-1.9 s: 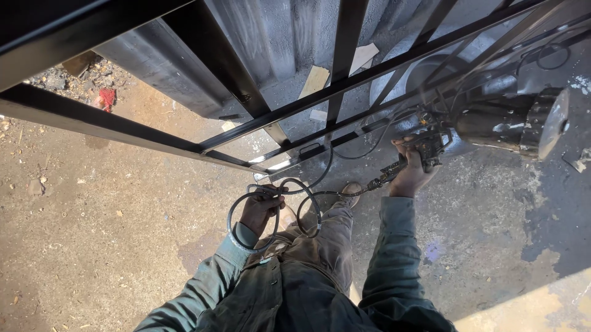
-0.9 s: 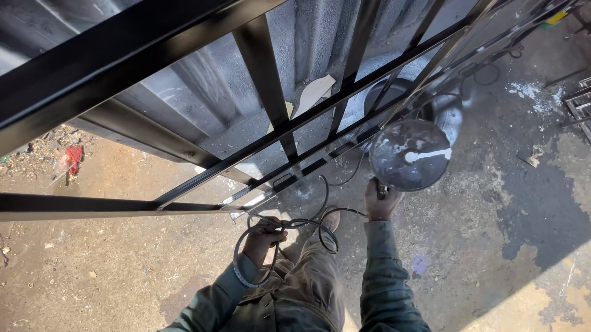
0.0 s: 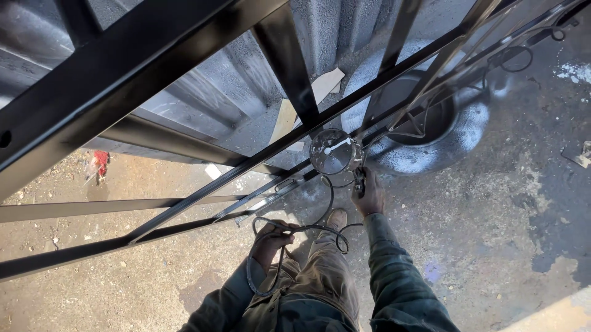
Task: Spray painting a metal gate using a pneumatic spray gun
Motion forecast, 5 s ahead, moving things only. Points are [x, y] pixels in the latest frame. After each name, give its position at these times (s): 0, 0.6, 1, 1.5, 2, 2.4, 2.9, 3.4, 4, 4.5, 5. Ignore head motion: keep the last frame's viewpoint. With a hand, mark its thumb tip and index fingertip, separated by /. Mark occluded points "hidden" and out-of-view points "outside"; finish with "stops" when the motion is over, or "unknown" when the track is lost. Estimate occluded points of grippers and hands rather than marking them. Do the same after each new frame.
spray gun with paint cup: [344, 157] [395, 132] [419, 134] [447, 127] [570, 107] [514, 100] [501, 100] [535, 103] [490, 107] [520, 99] outside
coiled black air hose: [291, 230] [316, 210] [330, 202] [340, 205] [354, 184] [391, 186] [403, 187] [396, 185] [403, 185] [409, 182] [410, 173]
left hand: [296, 238]/[288, 225] [320, 219]/[312, 205] [334, 210]/[326, 198] [340, 208]/[337, 200] [359, 190]/[356, 191] [399, 187]/[390, 186] [411, 191]/[397, 187] [403, 188]/[392, 184] [409, 186]/[397, 180] [413, 183]/[404, 177] [417, 177]/[408, 172]
right hand: [354, 185]/[361, 167] [411, 169]/[422, 141] [438, 156]/[449, 134] [431, 171]/[437, 152] [492, 141]/[500, 140] [475, 141]/[479, 137] [473, 145]/[475, 137] [498, 156]/[502, 148] [468, 153]/[469, 146] [495, 152]/[496, 138] [568, 120]/[576, 106]

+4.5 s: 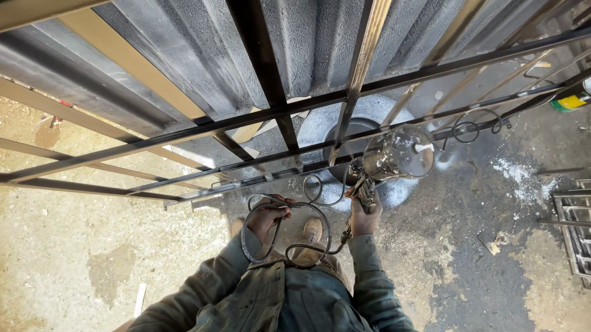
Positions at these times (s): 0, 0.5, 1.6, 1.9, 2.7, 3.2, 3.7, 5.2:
spray gun with paint cup: [380, 161] [413, 145] [452, 112] [515, 77] [434, 126] [554, 110] outside [461, 143]
coiled black air hose: [288, 205] [290, 197] [294, 194] [291, 193] [295, 191] [277, 193] [278, 193] [310, 187]
left hand: [290, 207]/[286, 200] [293, 202]/[290, 196] [299, 200]/[294, 191] [300, 199]/[297, 187] [302, 197]/[297, 189] [295, 197]/[293, 193] [294, 196]/[299, 192] [319, 192]/[314, 187]
right hand: [353, 199]/[355, 188] [374, 184]/[379, 174] [395, 171]/[406, 146] [424, 153]/[445, 117] [391, 192]/[395, 172] [434, 173]/[454, 142] [488, 146]/[501, 122] [415, 191]/[419, 176]

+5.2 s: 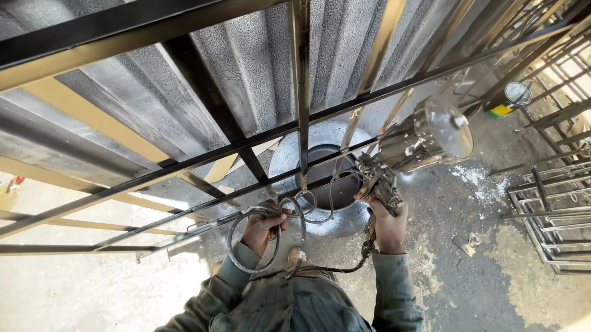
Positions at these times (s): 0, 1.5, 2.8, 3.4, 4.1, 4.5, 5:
spray gun with paint cup: [397, 152] [399, 149] [399, 151] [409, 140] [402, 138] [398, 142] [356, 154]
coiled black air hose: [279, 212] [285, 205] [283, 195] [287, 185] [330, 203] [348, 211] [337, 220]
left hand: [288, 216]/[283, 211] [287, 209]/[283, 201] [286, 196]/[284, 191] [289, 189]/[288, 185] [335, 203]/[328, 200] [350, 211]/[340, 208] [340, 221]/[330, 218]
right hand: [368, 199]/[370, 186] [375, 193]/[378, 184] [364, 180]/[369, 175] [376, 170]/[374, 167] [389, 177]/[389, 173] [395, 177]/[394, 173] [362, 191]/[359, 186]

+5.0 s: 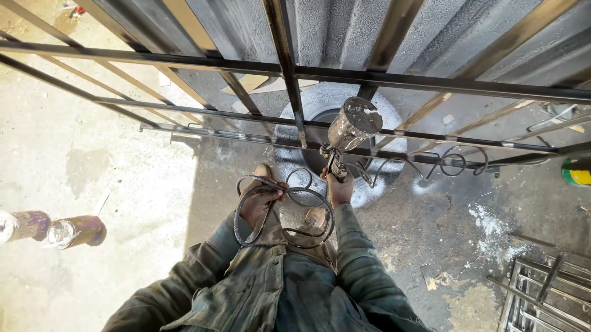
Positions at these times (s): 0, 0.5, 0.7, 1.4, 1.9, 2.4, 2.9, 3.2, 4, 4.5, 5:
spray gun with paint cup: [344, 136] [394, 151] [414, 157] [352, 147] [407, 166] [452, 176] [454, 176] [499, 183] [586, 205] [492, 188] [506, 187]
coiled black air hose: [282, 189] [284, 190] [288, 191] [278, 199] [284, 193] [315, 179] [351, 180] [386, 190] [410, 190] [406, 187] [392, 190]
left hand: [283, 192]/[277, 184] [289, 191]/[284, 181] [291, 193]/[286, 183] [279, 198]/[274, 191] [282, 194]/[277, 187] [309, 180]/[309, 175] [349, 180]/[346, 177] [385, 191]/[383, 190] [411, 193]/[408, 190] [404, 189]/[402, 184] [390, 192]/[387, 186]
right hand: [328, 176]/[326, 170] [363, 179]/[366, 174] [379, 180]/[378, 177] [327, 177]/[326, 171] [371, 179]/[375, 177] [408, 183]/[417, 188] [416, 189]/[412, 194] [459, 190]/[464, 196] [537, 202]/[543, 204] [457, 201]/[457, 206] [470, 198]/[474, 197]

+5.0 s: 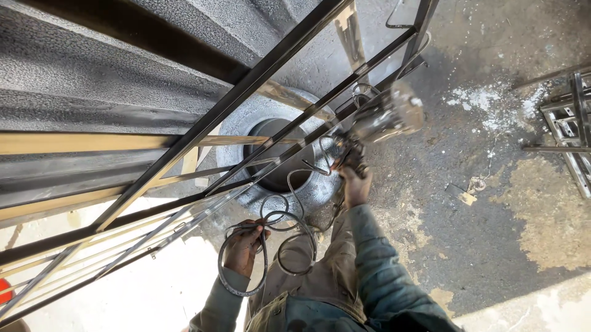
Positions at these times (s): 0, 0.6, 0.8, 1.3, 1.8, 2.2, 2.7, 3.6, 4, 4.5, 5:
spray gun with paint cup: [368, 126] [354, 124] [329, 135] [275, 167] [304, 145] [361, 114] [434, 58] outside [468, 36] [476, 29] outside
coiled black air hose: [261, 224] [229, 236] [219, 243] [215, 250] [215, 250] [230, 243] [251, 227] [242, 219] [237, 224] [243, 220] [268, 212]
left hand: [258, 229]/[255, 224] [227, 244]/[225, 239] [217, 250]/[216, 245] [213, 255]/[210, 252] [215, 255]/[211, 251] [231, 246]/[226, 243] [250, 232]/[251, 227] [240, 223]/[238, 222] [238, 228]/[238, 226] [243, 228]/[243, 225] [266, 218]/[267, 212]
right hand: [341, 167]/[347, 159] [327, 168]/[344, 164] [306, 181]/[316, 172] [263, 210]/[261, 204] [294, 189]/[293, 182] [334, 157]/[334, 150] [393, 108]/[403, 98] [445, 91]/[462, 68] [399, 95]/[439, 77] [419, 92]/[439, 75] outside

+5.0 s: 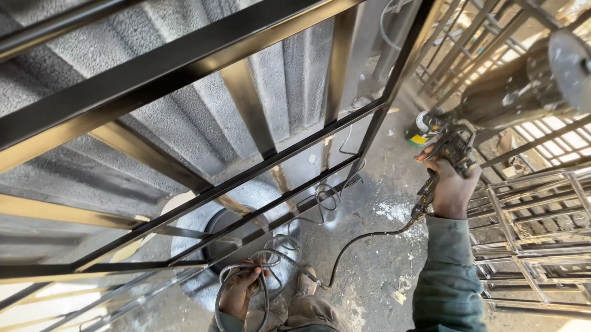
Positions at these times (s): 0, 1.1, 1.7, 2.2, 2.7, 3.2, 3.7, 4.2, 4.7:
spray gun with paint cup: [480, 109] [433, 158] [399, 178] [401, 176] [406, 180] [383, 178] [363, 195] [380, 193] [345, 210]
coiled black air hose: [260, 265] [270, 285] [302, 283] [351, 295] [348, 283] [345, 272] [333, 280] [319, 279] [303, 297]
left hand: [258, 269]/[259, 265] [272, 288]/[274, 285] [305, 289]/[298, 286] [344, 297]/[342, 296] unknown
right hand: [438, 162]/[458, 159] [399, 186]/[402, 183] [380, 200]/[381, 199] [390, 200]/[394, 200] [397, 203]/[398, 196] [373, 200]/[375, 195] [357, 216]/[356, 214] [366, 208]/[368, 209] [334, 229]/[332, 228]

